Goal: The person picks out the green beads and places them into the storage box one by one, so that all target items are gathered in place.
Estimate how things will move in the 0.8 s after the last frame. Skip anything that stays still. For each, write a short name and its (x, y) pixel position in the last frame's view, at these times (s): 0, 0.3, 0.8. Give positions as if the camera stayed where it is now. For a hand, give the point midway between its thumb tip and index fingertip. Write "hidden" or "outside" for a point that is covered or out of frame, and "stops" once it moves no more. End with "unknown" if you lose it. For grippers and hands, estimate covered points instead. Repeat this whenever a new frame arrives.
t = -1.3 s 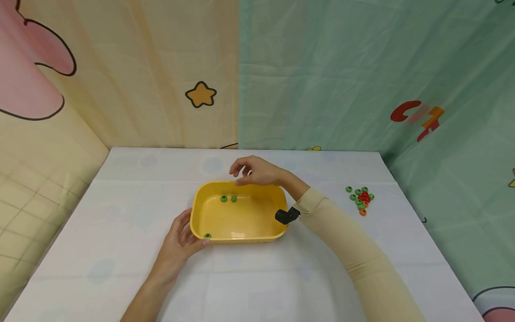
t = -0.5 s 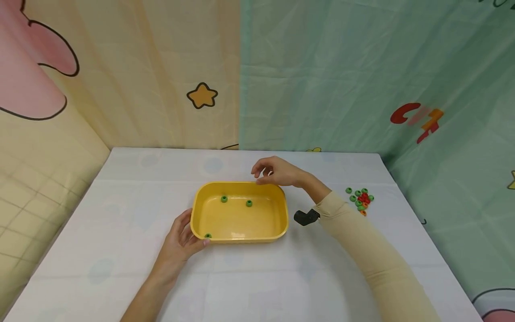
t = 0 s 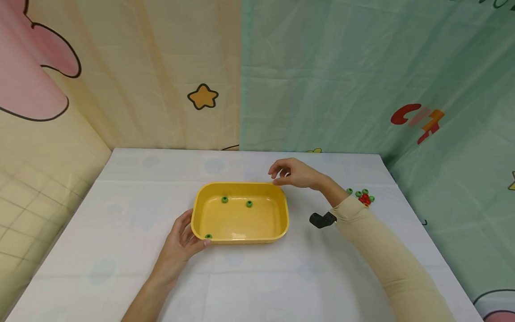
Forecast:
right hand: (270, 180) (281, 180) (298, 180)

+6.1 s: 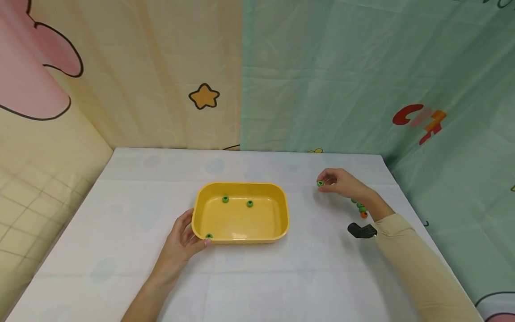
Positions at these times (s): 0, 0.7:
green bead: (320, 183) (302, 182)
right hand: (317, 186) (298, 187)

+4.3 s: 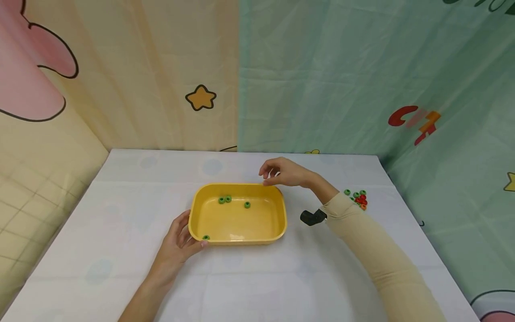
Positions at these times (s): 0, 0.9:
right hand: (260, 180) (289, 176)

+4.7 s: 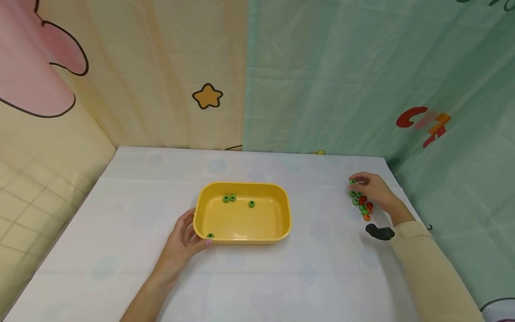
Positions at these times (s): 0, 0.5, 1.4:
green bead: (352, 182) (340, 179) (304, 179)
right hand: (349, 184) (336, 181) (301, 183)

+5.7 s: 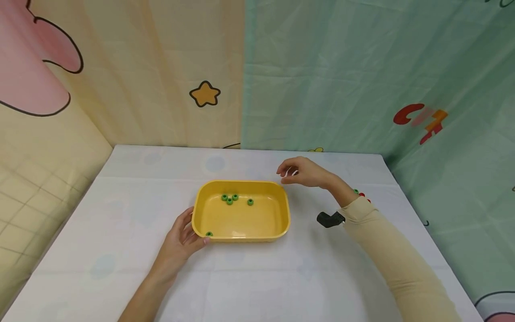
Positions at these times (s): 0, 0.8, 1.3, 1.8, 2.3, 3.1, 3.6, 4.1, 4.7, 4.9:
green bead: (356, 191) (356, 191) (356, 191) (356, 191) (354, 191) (351, 185) (339, 181) (327, 181) (313, 183) (306, 183)
right hand: (278, 179) (318, 173) (341, 175) (355, 184) (354, 192) (350, 186) (339, 183) (326, 182) (312, 184) (305, 185)

